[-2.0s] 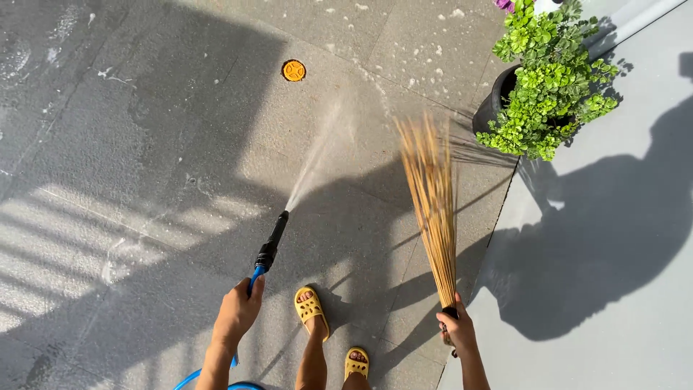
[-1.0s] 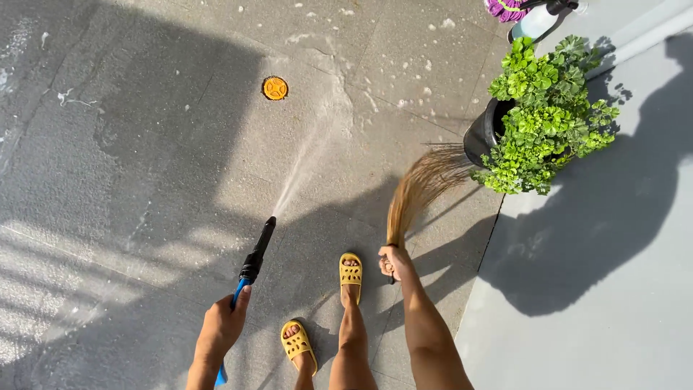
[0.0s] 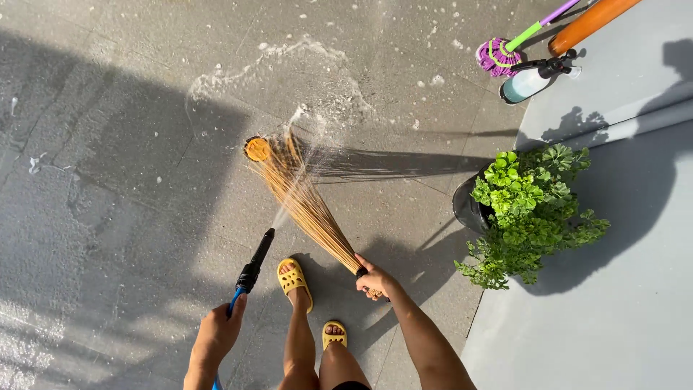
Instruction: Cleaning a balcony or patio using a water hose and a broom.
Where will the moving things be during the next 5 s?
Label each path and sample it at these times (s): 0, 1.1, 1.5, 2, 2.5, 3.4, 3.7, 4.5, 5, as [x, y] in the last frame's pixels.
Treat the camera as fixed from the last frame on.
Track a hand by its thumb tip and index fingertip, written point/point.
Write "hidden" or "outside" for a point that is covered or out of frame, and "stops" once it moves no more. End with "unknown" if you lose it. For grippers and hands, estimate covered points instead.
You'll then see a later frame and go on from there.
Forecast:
straw stick broom: [311, 212] [392, 126] [437, 101] [451, 54] [389, 41] [403, 62] [417, 77] [427, 39] [418, 55]
blue hose with black spray nozzle: [249, 275] [233, 125] [284, 94] [291, 4] outside outside outside [383, 21] [383, 33]
left hand: [242, 297]/[235, 322] [218, 138]/[202, 163] [273, 103]/[256, 124] [280, 8]/[259, 34] outside outside/[326, 34] [371, 7]/[347, 46] [368, 37]/[345, 67] [367, 50]/[342, 81]
right hand: [359, 287]/[359, 253] [418, 224]/[431, 197] [395, 154]/[402, 156] [461, 132]/[470, 113] [378, 90]/[383, 87] [404, 84]/[400, 91] [422, 96]/[415, 103] [463, 12]/[439, 11] [453, 25]/[429, 22]

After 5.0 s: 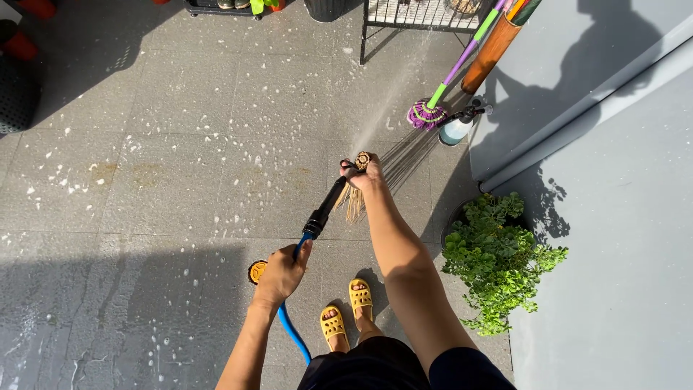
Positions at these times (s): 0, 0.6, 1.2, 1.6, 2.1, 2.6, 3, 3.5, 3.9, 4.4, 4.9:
straw stick broom: [354, 182] [344, 195] [357, 194] [367, 188] [368, 185] [370, 185] [373, 187] [373, 188] [374, 190] [392, 182] [399, 168]
blue hose with black spray nozzle: [316, 222] [299, 221] [312, 207] [318, 195] [339, 193] [350, 192] [355, 194] [355, 193] [352, 194] [348, 196] [363, 164]
left hand: [309, 244]/[301, 263] [295, 241]/[291, 259] [308, 224]/[301, 245] [317, 212]/[311, 231] [336, 209]/[330, 231] [346, 209]/[339, 230] [351, 208]/[340, 233] [350, 209]/[340, 232] [348, 210]/[338, 234] [345, 211]/[336, 234] [358, 177]/[346, 195]
right hand: [370, 153]/[352, 158] [351, 174]/[339, 180] [372, 174]/[355, 180] [389, 165]/[368, 168] [390, 159]/[369, 164] [389, 159]/[369, 164] [391, 162]/[373, 166] [394, 163]/[373, 168] [401, 164]/[378, 173] [404, 161]/[410, 157] [418, 146]/[421, 149]

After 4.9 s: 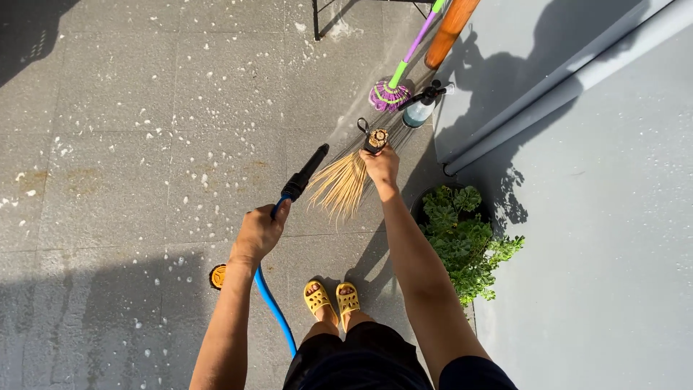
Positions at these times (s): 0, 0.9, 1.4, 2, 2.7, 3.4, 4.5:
straw stick broom: [351, 171] [464, 146] [497, 144] stops
blue hose with black spray nozzle: [295, 186] [389, 127] [388, 124] [360, 151] [329, 189] [300, 249] [255, 270]
left hand: [288, 204]/[279, 221] [381, 137]/[365, 157] [380, 136]/[370, 151] [358, 165]/[352, 183] [333, 203]/[332, 223] [287, 211]/[286, 219] [219, 204]/[219, 210]
right hand: [365, 151]/[369, 154] [519, 102]/[531, 108] [449, 114]/[446, 116] [364, 116]/[364, 121] [324, 162]/[325, 170] [300, 219]/[299, 226] [248, 236]/[251, 236]

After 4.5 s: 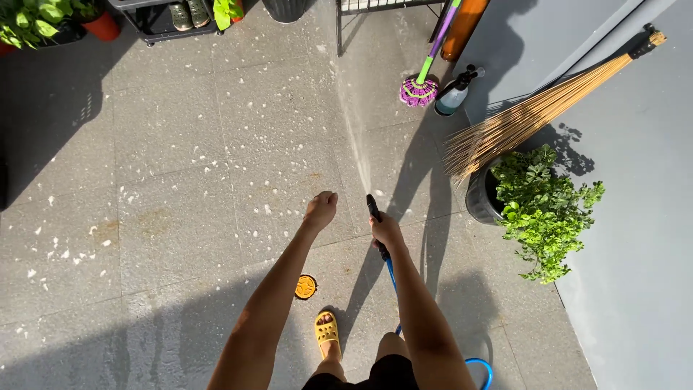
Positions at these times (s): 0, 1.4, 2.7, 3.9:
blue hose with black spray nozzle: [382, 246] [378, 370] [346, 368] [349, 358]
left hand: [336, 193]/[333, 200] [376, 286]/[378, 293] [352, 293]/[356, 298] [357, 290]/[353, 302]
right hand: [370, 216]/[369, 217] [370, 333]/[359, 335] [344, 331]/[340, 343] [345, 320]/[338, 335]

